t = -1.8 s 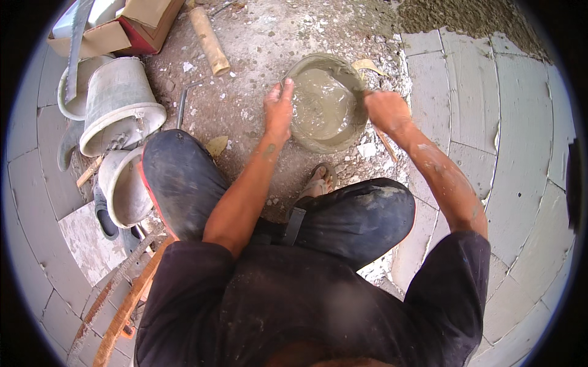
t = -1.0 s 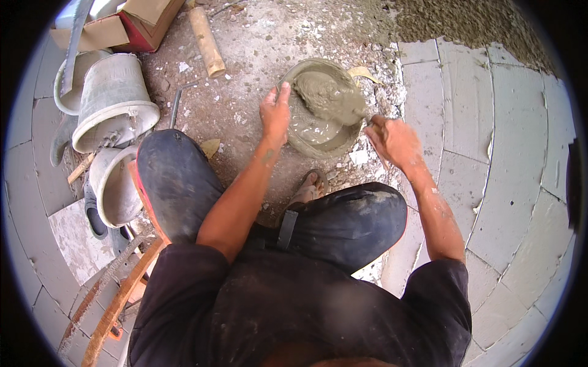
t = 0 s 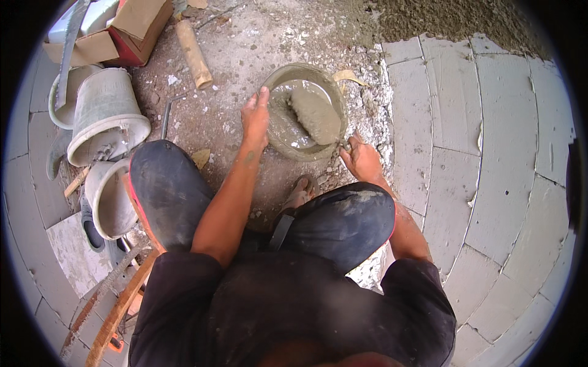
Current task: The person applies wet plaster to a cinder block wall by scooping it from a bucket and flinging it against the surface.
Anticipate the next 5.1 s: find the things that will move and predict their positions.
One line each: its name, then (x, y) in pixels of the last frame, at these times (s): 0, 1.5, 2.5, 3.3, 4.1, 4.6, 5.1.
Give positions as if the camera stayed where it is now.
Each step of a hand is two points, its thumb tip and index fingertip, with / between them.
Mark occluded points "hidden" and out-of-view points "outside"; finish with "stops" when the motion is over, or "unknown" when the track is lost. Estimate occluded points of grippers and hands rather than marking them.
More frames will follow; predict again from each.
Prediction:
round plaster-coated bucket: (304, 112) (311, 115) (279, 110) (289, 114) (290, 112) (300, 113) (293, 112)
pointed trowel with wooden handle: (322, 123) (324, 135) (413, 93) (297, 137) (493, 84) (341, 107) (314, 116)
left hand: (267, 85)/(267, 88) (280, 91)/(274, 95) (233, 108)/(231, 96) (266, 96)/(249, 93) (240, 86)/(242, 88) (266, 87)/(257, 89) (260, 85)/(249, 91)
right hand: (343, 151)/(350, 143) (340, 140)/(344, 133) (408, 114)/(406, 117) (321, 153)/(328, 146) (486, 107)/(482, 110) (367, 137)/(369, 129) (334, 144)/(345, 139)

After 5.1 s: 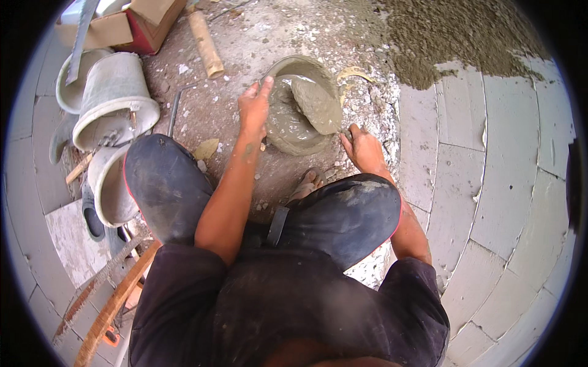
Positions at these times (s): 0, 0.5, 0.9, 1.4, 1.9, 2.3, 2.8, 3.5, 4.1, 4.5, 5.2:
round plaster-coated bucket: (301, 106) (289, 102) (295, 103) (309, 108) (295, 102) (301, 104) (308, 104) (292, 100) (303, 104) (307, 105) (280, 100)
pointed trowel with wooden handle: (322, 110) (370, 103) (445, 93) (318, 139) (325, 105) (486, 128) (323, 117) (313, 107) (404, 113) (315, 132) (342, 134)
left hand: (271, 77)/(259, 84) (252, 76)/(248, 83) (265, 74)/(260, 81) (289, 80)/(270, 85) (259, 72)/(260, 77) (264, 74)/(263, 79) (280, 75)/(271, 81) (251, 72)/(255, 77) (281, 76)/(265, 78) (285, 81)/(266, 82) (248, 78)/(239, 85)
right hand: (341, 137)/(351, 133) (410, 131)/(407, 132) (457, 133)/(458, 138) (331, 147)/(338, 139) (354, 132)/(362, 126) (474, 145)/(471, 146) (345, 124)/(342, 117) (343, 136)/(352, 127) (423, 147)/(430, 142) (328, 136)/(331, 127) (377, 165)/(377, 163)

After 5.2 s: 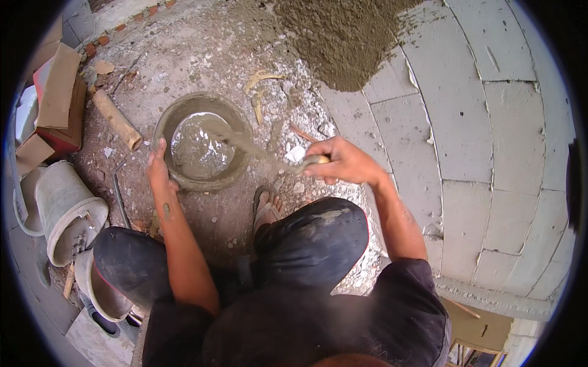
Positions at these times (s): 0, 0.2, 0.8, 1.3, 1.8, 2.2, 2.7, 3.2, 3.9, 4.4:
round plaster-coated bucket: (203, 142) (223, 139) (225, 140) (217, 138) (218, 138) (230, 136) (221, 137) (208, 140) (233, 138) (225, 139)
pointed trowel with wooden handle: (265, 154) (379, 122) (244, 158) (242, 130) (453, 101) (267, 113) (240, 135) (306, 147) (256, 114) (246, 137)
left hand: (165, 138)/(163, 145) (178, 132)/(173, 139) (195, 129)/(183, 135) (180, 130)/(180, 132) (180, 129)/(173, 137) (197, 123)/(188, 128) (185, 126)/(179, 133) (166, 132)/(168, 138) (200, 126)/(195, 128) (191, 127)/(182, 135)
right hand: (310, 169)/(311, 164) (373, 137)/(374, 143) (260, 155)/(261, 147) (278, 149)/(286, 139) (448, 134)/(444, 135) (302, 133)/(303, 125) (273, 151)/(283, 142) (363, 161)/(360, 157) (289, 133)/(291, 125) (277, 151)/(288, 144)

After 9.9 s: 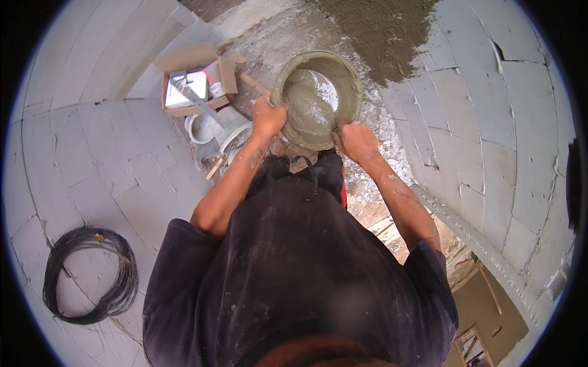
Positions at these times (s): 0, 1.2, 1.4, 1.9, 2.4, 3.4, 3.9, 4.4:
round plaster-coated bucket: (317, 100) (309, 125) (336, 117) (343, 112) (309, 115) (329, 110) (345, 109) (308, 119)
pointed trowel with wooden handle: (325, 128) (435, 74) (387, 109) (347, 129) (307, 139) (477, 64) (377, 101) (315, 147)
left hand: (287, 106)/(284, 90) (287, 145)/(282, 132) (311, 131)/(304, 117) (311, 116)/(309, 98) (280, 125)/(277, 106) (299, 129)/(292, 113) (312, 110)/(310, 92) (277, 125)/(275, 108)
right hand: (342, 134)/(346, 129) (453, 103)/(455, 104) (409, 128)/(412, 123) (373, 143)/(372, 136) (325, 151)/(331, 144) (486, 97)/(486, 98) (384, 132)/(390, 127) (332, 158)/(337, 149)

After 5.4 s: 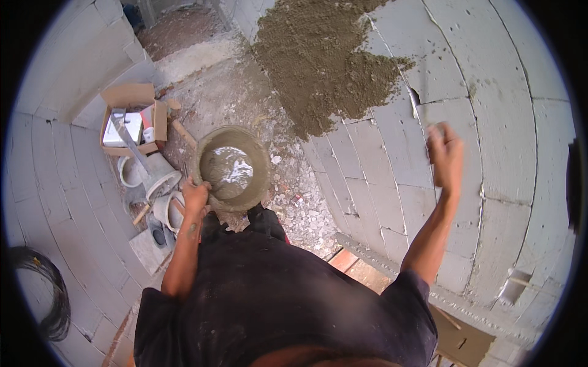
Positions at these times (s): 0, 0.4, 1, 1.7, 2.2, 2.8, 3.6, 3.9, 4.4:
round plaster-coated bucket: (231, 168) (248, 165) (222, 166) (205, 163) (219, 169) (242, 164) (200, 165) (205, 165) (226, 162)
pointed trowel with wooden handle: (424, 119) (255, 159) (225, 180) (214, 166) (440, 65) (275, 153) (217, 170) (213, 169) (419, 86)
left hand: (206, 186)/(203, 172) (216, 166)/(218, 148) (193, 171)/(196, 153) (177, 176)/(176, 161) (195, 186)/(192, 172) (210, 165)/(208, 145) (174, 179)/(172, 160) (176, 184)/(173, 169) (198, 181)/(195, 165)
right hand: (424, 130)/(423, 131) (275, 189)/(277, 182) (250, 198)/(254, 194) (247, 195)/(253, 181) (439, 103)/(435, 103) (286, 185)/(285, 175) (243, 198)/(250, 187) (256, 187)/(260, 171) (411, 125)/(408, 128)

